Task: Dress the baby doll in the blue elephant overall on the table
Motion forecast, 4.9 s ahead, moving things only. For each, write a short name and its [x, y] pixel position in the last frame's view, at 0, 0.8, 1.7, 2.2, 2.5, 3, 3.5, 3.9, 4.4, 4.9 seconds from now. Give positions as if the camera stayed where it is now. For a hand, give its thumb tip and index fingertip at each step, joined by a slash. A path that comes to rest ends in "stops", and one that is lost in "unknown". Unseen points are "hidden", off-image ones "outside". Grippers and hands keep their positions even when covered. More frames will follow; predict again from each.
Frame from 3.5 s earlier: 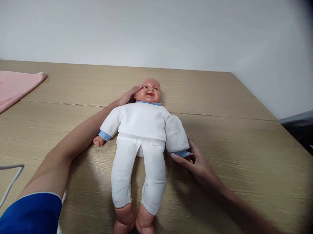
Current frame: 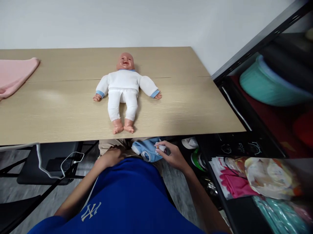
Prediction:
blue elephant overall: [148, 150] [134, 141] [131, 143] [128, 143] [128, 145] [125, 141] [125, 129] stops
right hand: [156, 147]/[156, 144] [142, 132]/[143, 107] [131, 146]/[120, 130] [125, 143]/[117, 130] [132, 161]/[119, 145] [128, 132]/[122, 130] [124, 124]/[124, 122] [123, 122]/[126, 126] [121, 125]/[123, 123] [123, 128]/[121, 121]

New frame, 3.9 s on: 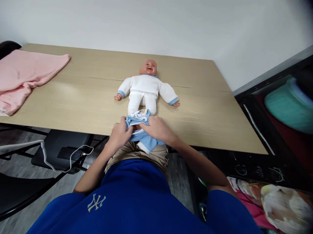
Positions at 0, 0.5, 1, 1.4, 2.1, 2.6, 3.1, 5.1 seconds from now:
blue elephant overall: [142, 130] [141, 130] [141, 131] [141, 130] [141, 119] [142, 118] [142, 120] [146, 118]
left hand: [130, 125]/[129, 122] [130, 126]/[128, 124] [130, 129]/[129, 126] [131, 132]/[132, 119] [131, 118]/[131, 112] [130, 118]/[132, 114] [128, 111]/[125, 109] [138, 117]/[145, 114]
right hand: [141, 122]/[143, 126] [137, 125]/[139, 124] [139, 128]/[137, 122] [141, 130]/[136, 119] [141, 120]/[140, 113] [141, 120]/[139, 111] [152, 112]/[152, 111] [161, 112]/[152, 114]

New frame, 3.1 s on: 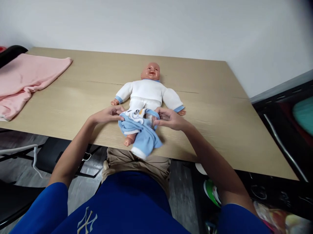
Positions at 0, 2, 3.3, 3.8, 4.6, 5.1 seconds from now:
blue elephant overall: [140, 131] [145, 130] [153, 123] [156, 132] [156, 139] [155, 138]
left hand: [125, 120]/[123, 117] [134, 132]/[143, 126] [144, 134]/[154, 124] [154, 128]/[153, 124] [149, 136]/[155, 126] [150, 135]/[158, 124]
right hand: [151, 124]/[153, 121] [162, 123]/[152, 124] [156, 135]/[153, 122] [153, 140]/[156, 125] [159, 146]/[163, 139] [155, 147]/[161, 137]

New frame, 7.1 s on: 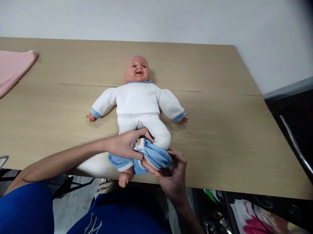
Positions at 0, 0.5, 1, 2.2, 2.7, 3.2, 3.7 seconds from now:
blue elephant overall: [147, 157] [148, 154] [144, 154] [139, 139] [138, 140] [138, 137] [141, 129]
left hand: [142, 158]/[151, 145] [148, 164]/[148, 154] [134, 156]/[130, 142] [122, 126]/[119, 126] [121, 130]/[120, 127] [122, 121]/[117, 119] [125, 114]/[121, 112]
right hand: [152, 166]/[165, 154] [161, 161]/[160, 152] [162, 143]/[160, 146] [153, 128]/[158, 125] [155, 129]/[155, 129] [151, 125]/[156, 125] [153, 115]/[159, 115]

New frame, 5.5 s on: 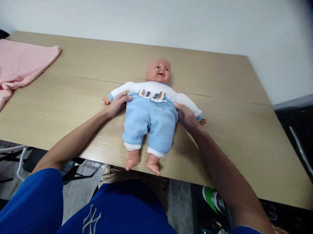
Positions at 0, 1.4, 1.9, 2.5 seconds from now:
left hand: [135, 97]/[130, 100] [131, 95]/[129, 98] [134, 104]/[133, 103] [122, 91]/[122, 93]

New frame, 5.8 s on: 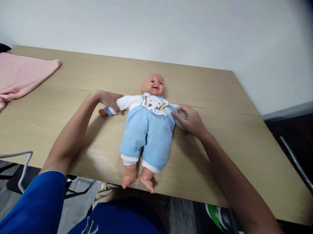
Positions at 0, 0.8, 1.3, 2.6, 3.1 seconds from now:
blue elephant overall: [148, 129] [146, 133] [146, 134] [145, 135] [144, 135]
left hand: [122, 116]/[128, 106] [170, 111]/[171, 105] [174, 111]/[173, 107] [170, 106]/[172, 104] [165, 98]/[168, 96]
right hand: [169, 112]/[174, 114] [191, 119]/[200, 110] [167, 119]/[171, 113] unknown

